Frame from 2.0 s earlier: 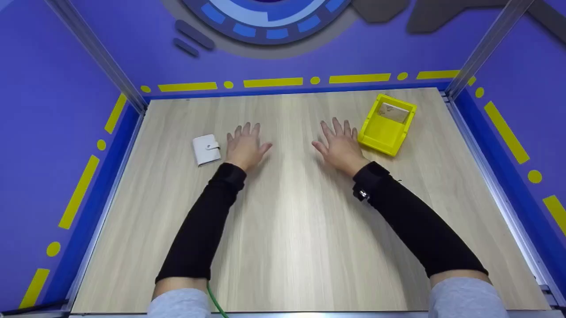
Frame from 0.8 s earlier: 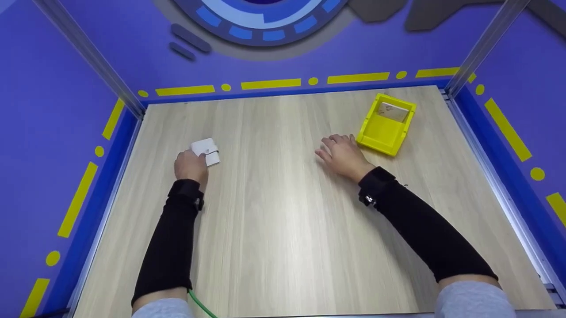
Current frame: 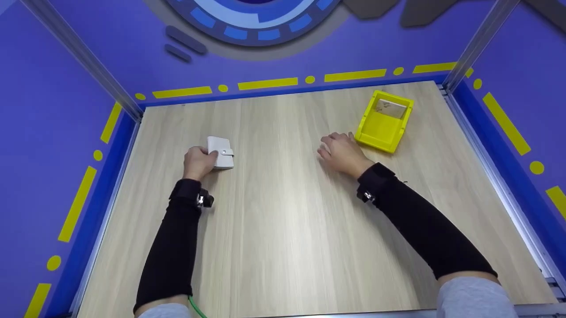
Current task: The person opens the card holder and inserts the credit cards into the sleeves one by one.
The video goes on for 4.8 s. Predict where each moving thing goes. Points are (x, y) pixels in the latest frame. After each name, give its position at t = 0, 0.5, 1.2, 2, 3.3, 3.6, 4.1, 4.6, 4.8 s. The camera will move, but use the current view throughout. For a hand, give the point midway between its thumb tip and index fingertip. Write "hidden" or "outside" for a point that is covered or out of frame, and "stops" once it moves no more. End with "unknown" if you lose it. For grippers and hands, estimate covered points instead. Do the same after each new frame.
white card holder: (220, 153) (248, 140) (287, 141) (294, 141) (294, 148) (294, 149) (294, 154) stops
left hand: (217, 157) (247, 142) (287, 146) (295, 147) (290, 151) (289, 152) (289, 156) stops
right hand: (324, 148) (316, 147) (298, 152) (307, 150) (311, 143) (311, 145) (311, 153) stops

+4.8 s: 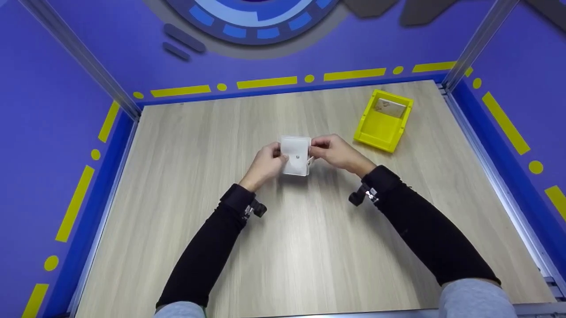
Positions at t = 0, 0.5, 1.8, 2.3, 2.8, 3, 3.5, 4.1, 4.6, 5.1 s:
white card holder: (295, 155) (296, 157) (297, 159) (299, 160) (304, 157) (304, 156) (305, 156) (303, 166) (301, 168) (300, 175)
left hand: (291, 157) (290, 159) (291, 162) (292, 158) (290, 163) (292, 165) (295, 166) (293, 166) (282, 162) (278, 170)
right hand: (310, 155) (310, 156) (309, 158) (313, 159) (315, 157) (315, 157) (315, 157) (314, 160) (320, 161) (324, 169)

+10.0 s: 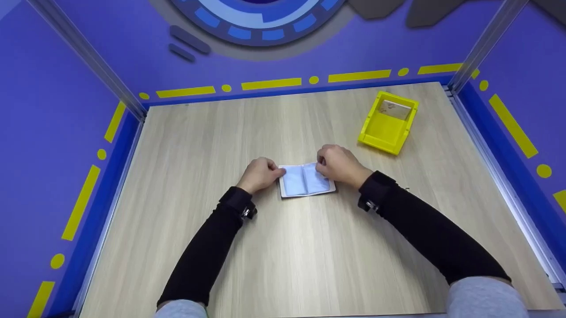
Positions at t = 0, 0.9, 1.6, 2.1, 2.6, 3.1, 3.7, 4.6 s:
right hand: (323, 169) (303, 165) (295, 170) (295, 172) (304, 167) (317, 160) (362, 119) (407, 109)

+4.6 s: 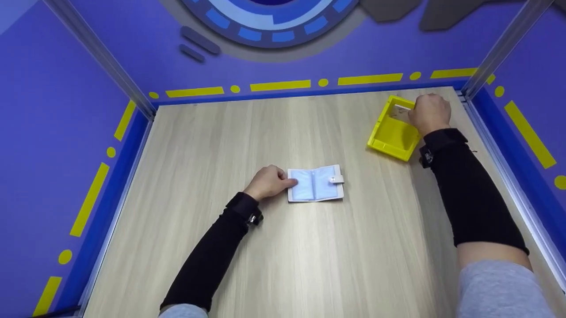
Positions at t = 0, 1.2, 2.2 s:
pale pink patterned card: (404, 114) (403, 112) (402, 90)
right hand: (418, 114) (421, 108) (415, 98)

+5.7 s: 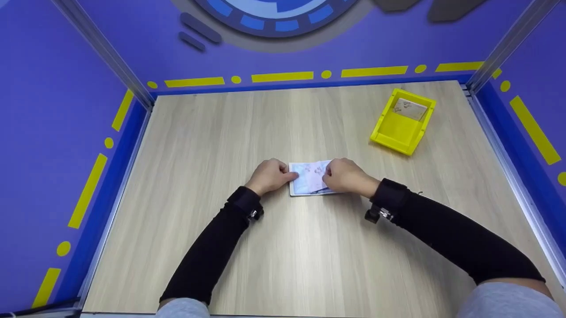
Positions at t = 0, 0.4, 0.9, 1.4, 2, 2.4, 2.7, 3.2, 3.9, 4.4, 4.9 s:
right hand: (333, 183) (330, 184) (331, 183) (324, 185) (321, 182) (323, 177) (335, 164) (337, 169) (336, 169) (332, 164) (315, 165)

